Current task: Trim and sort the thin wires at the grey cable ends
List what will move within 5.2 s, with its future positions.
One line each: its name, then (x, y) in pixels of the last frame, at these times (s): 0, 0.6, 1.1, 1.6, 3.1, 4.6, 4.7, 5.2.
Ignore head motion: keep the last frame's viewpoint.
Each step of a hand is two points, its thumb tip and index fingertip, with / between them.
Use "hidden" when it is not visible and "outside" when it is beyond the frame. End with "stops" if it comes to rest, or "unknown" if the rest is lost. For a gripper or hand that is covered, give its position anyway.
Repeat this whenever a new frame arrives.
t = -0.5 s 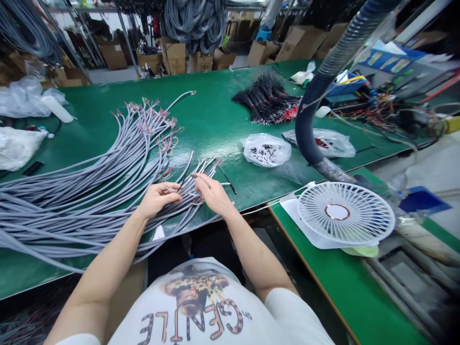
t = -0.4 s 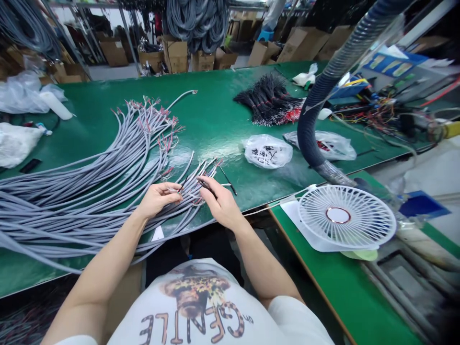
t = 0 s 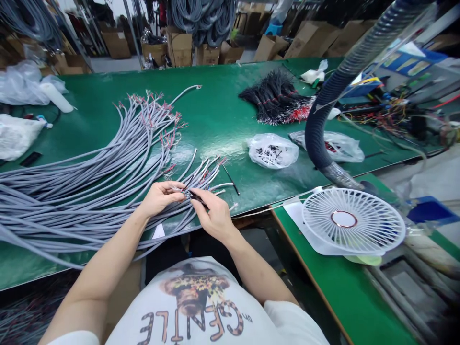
black thread snips: (198, 199) (195, 197) (195, 197) (196, 196) (197, 190) (234, 172) (214, 178) (205, 173)
grey cable with red wire ends: (169, 194) (170, 194) (174, 187) (174, 182) (172, 180) (173, 187) (173, 187) (168, 180)
left hand: (185, 196)/(185, 189) (186, 199)/(186, 191) (189, 187)/(192, 185) (186, 178)/(185, 178) (182, 174)/(182, 174) (187, 190)/(186, 188) (187, 192)/(187, 190) (181, 182)/(180, 182)
right hand: (194, 201)/(188, 191) (191, 199)/(187, 193) (188, 199)/(183, 192) (188, 197)/(185, 193) (190, 193)/(186, 190) (225, 171)/(225, 176) (202, 176)/(210, 186) (189, 176)/(190, 174)

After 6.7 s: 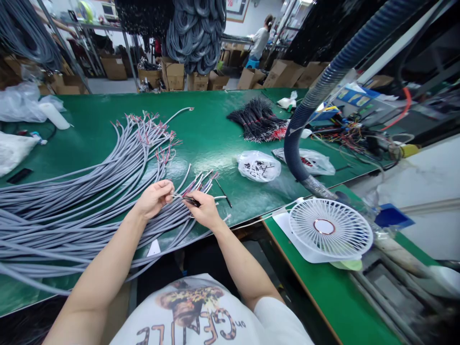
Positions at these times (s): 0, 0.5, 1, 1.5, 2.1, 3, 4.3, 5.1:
black thread snips: (193, 201) (198, 189) (219, 183) (233, 185) (232, 186) (240, 192) stops
grey cable with red wire ends: (165, 195) (165, 194) (126, 172) hidden hidden hidden hidden hidden
grey cable with shielded end: (184, 179) (184, 179) (184, 179) (184, 179) (195, 171) (186, 163) (217, 205) (220, 204)
left hand: (175, 186)/(171, 191) (178, 195)/(175, 189) (142, 167)/(137, 169) (177, 188)/(175, 186) (196, 176)/(197, 173) (186, 162)/(193, 161) (221, 208)/(226, 202) (221, 207)/(226, 201)
right hand: (185, 201)/(182, 201) (188, 188)/(189, 193) (210, 183)/(210, 182) (235, 188)/(235, 183) (236, 195)/(229, 191) (190, 224)/(192, 219) (242, 220)/(234, 210) (242, 220)/(234, 210)

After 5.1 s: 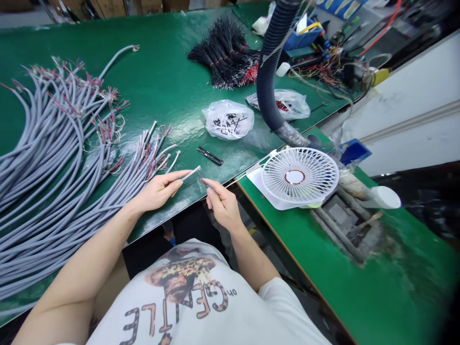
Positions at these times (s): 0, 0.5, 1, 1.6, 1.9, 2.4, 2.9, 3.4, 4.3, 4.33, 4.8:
small metal blade: (202, 183) (201, 186) (201, 186) (202, 183) (191, 191) (200, 184) (198, 183) (188, 192) (194, 183) stops
left hand: (183, 182)/(191, 172) (184, 182)/(191, 172) (186, 185)/(193, 176) (185, 184)/(192, 174) (186, 185)/(193, 177) (181, 176)/(188, 173) (185, 181)/(191, 179) (181, 175)/(180, 187) stops
right hand: (209, 190)/(200, 180) (206, 188)/(198, 181) (208, 189)/(198, 182) (208, 186)/(200, 180) (198, 195)/(186, 191) (203, 185)/(195, 178) (201, 184)/(192, 181) (194, 198)/(183, 196) (198, 184)/(190, 183) stops

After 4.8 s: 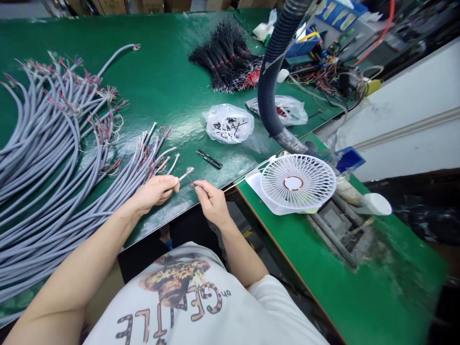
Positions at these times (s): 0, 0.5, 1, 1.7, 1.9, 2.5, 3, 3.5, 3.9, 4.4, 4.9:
grey cable with shielded end: (179, 180) (181, 187) (183, 183) (186, 184) (186, 184) (187, 189) (186, 185) (186, 185) (186, 187) (187, 187) (188, 184)
small metal blade: (194, 187) (188, 194) (180, 208) (202, 187) (202, 188) (192, 193) (202, 190) (202, 190) (201, 190) (193, 192) (198, 188)
left hand: (180, 178)/(176, 191) (185, 186)/(183, 197) (184, 182)/(175, 195) (186, 187)/(189, 187) (186, 188)/(189, 187) (186, 190)/(188, 188) (186, 188)/(186, 185) (186, 189)/(185, 186) (187, 190)/(185, 186) (186, 190)/(187, 189) (185, 189)/(192, 183)
right hand: (197, 188)/(189, 187) (194, 199)/(184, 197) (183, 210)/(176, 214) (210, 191)/(204, 191) (209, 191)/(204, 192) (196, 200)/(190, 201) (208, 193)/(204, 195) (209, 192)/(206, 195) (206, 192)/(204, 194) (196, 196)/(193, 197) (201, 187)/(199, 189)

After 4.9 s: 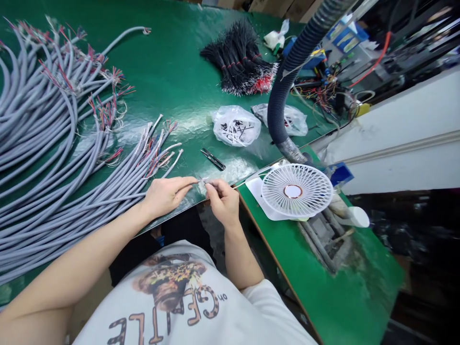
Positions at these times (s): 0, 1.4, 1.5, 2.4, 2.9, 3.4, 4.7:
grey cable with shielded end: (193, 182) (186, 176) (186, 175) (187, 177) (187, 181) (188, 175) (185, 176)
small metal blade: (203, 187) (200, 184) (198, 183) (196, 184) (197, 184) (198, 182) (194, 179)
left hand: (190, 187)/(197, 181) (186, 179)/(187, 174) (186, 178)/(186, 177) (188, 180)/(190, 174) (188, 185)/(190, 181) (188, 179)/(190, 176) (188, 179)/(187, 182)
right hand: (207, 186)/(204, 188) (206, 188)/(201, 189) (202, 189)/(196, 189) (200, 190)/(194, 189) (198, 185)/(193, 186) (198, 185)/(194, 179) (198, 184)/(193, 170)

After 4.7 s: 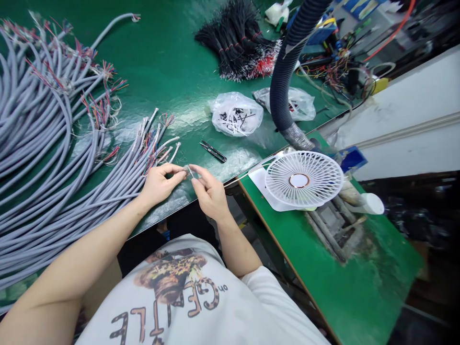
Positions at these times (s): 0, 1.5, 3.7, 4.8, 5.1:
right hand: (197, 178)/(191, 165) (193, 185)/(184, 170) unknown

